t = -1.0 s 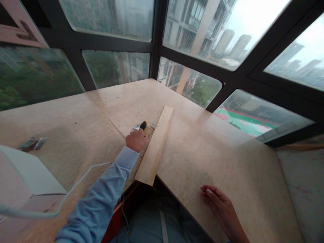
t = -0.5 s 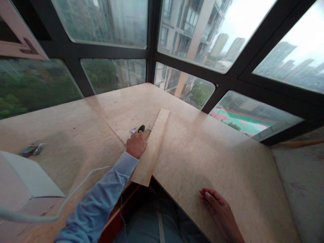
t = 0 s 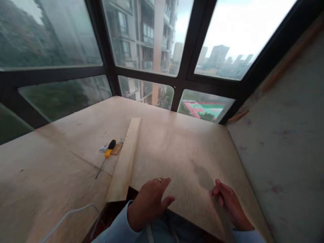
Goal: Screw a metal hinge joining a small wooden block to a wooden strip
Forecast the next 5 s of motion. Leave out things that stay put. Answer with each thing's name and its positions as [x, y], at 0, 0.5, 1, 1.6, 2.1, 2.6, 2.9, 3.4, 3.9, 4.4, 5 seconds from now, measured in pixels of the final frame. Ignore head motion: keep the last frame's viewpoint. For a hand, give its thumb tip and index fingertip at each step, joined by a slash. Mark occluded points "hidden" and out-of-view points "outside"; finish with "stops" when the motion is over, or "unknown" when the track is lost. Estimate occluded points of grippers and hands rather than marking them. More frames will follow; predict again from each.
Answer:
long wooden strip: [127, 155] [127, 155] [127, 155] [127, 155] [129, 152] [131, 152] [150, 149] [206, 161] [232, 189] [230, 189] [226, 188]
left hand: [171, 200]/[170, 181] [200, 183]/[203, 183] [198, 180]/[200, 179] [154, 169]/[153, 163] [133, 173]/[112, 162] [133, 174]/[115, 162] [154, 176]/[135, 163] [205, 204]/[186, 179] [231, 228]/[212, 196] [224, 234]/[214, 206] [218, 235]/[215, 208]
right hand: [216, 181]/[214, 193] [251, 194]/[241, 193] [237, 192]/[230, 191] [233, 195]/[229, 194] unknown

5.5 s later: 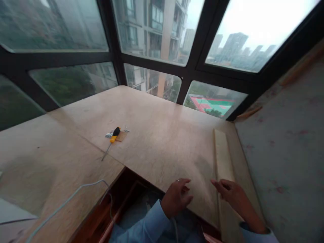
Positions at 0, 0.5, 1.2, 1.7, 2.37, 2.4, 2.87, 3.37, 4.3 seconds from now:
black and yellow screwdriver: [113, 138] [113, 138] [114, 137] [113, 140] [167, 149] [171, 150] [220, 168] [247, 181] hidden
left hand: [190, 198]/[190, 181] [115, 154]/[113, 148] [117, 142]/[111, 136] [113, 141]/[110, 136] [168, 152]/[165, 147] [173, 153]/[170, 149] [219, 172]/[216, 167] [184, 157]/[181, 156] [110, 136]/[103, 133]
right hand: [212, 180]/[222, 195] [173, 161]/[175, 164] [179, 152]/[179, 157] [181, 152]/[180, 156] [186, 156]/[183, 154] [187, 158]/[185, 155] [219, 172]/[216, 168] [248, 184]/[247, 179] unknown

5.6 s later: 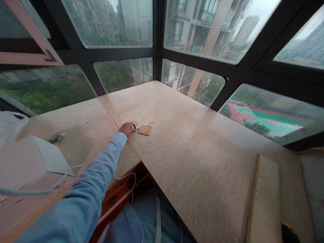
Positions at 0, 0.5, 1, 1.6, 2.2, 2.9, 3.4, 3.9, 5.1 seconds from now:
small metal hinge: [134, 127] [135, 127] [162, 135] [223, 174] [243, 179] [238, 174] [239, 176] [238, 175] [238, 173]
left hand: [135, 130]/[136, 129] [135, 130]/[135, 130] [164, 137]/[162, 138] [221, 178]/[225, 175] [242, 181]/[240, 180] [236, 173]/[241, 175] [243, 175]/[245, 177] [243, 179]/[242, 178] [241, 175]/[242, 176]

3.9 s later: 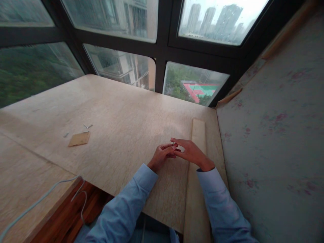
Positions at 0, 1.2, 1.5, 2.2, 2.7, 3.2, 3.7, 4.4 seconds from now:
left hand: [175, 147]/[178, 146] [172, 145]/[177, 144] [172, 145]/[172, 142] stops

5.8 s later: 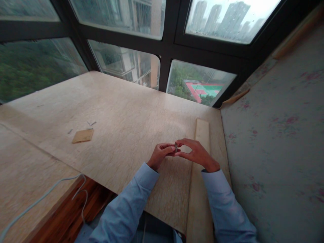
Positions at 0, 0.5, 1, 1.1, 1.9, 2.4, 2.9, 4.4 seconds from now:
left hand: [176, 148]/[177, 146] [176, 148]/[177, 147] [176, 147]/[176, 147] [176, 148]/[176, 147] [177, 150]/[176, 151] [178, 152]/[175, 151] [177, 152]/[174, 152] [177, 152]/[176, 150]
right hand: [176, 155]/[174, 144] [175, 155]/[174, 144] [174, 152]/[170, 142] [174, 152]/[170, 142] [177, 152]/[172, 146] [177, 153]/[175, 149] [177, 153]/[176, 150] [176, 145]/[173, 142]

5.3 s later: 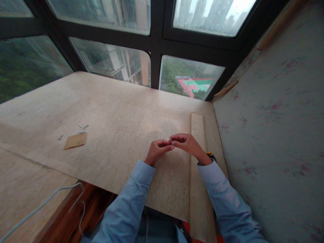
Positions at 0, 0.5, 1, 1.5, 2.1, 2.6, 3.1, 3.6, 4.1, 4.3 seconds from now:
small metal hinge: [171, 141] [171, 141] [170, 141] [171, 140] [171, 143] [173, 143] [180, 145] [178, 144] [177, 145] [177, 147]
left hand: [175, 148]/[172, 145] [175, 148]/[172, 145] [174, 147]/[171, 145] [169, 141]/[170, 143] [171, 143]/[173, 145] [173, 144]/[172, 147] [179, 150]/[177, 150] [180, 150]/[176, 145] [179, 149]/[175, 144] [180, 151]/[176, 140]
right hand: [172, 143]/[169, 140] [172, 143]/[169, 139] [171, 143]/[169, 139] [172, 142]/[170, 138] [172, 143]/[170, 140] [175, 143]/[175, 143] [183, 143]/[182, 145] [193, 163]/[195, 152] [189, 175]/[192, 163] [188, 178]/[192, 166]

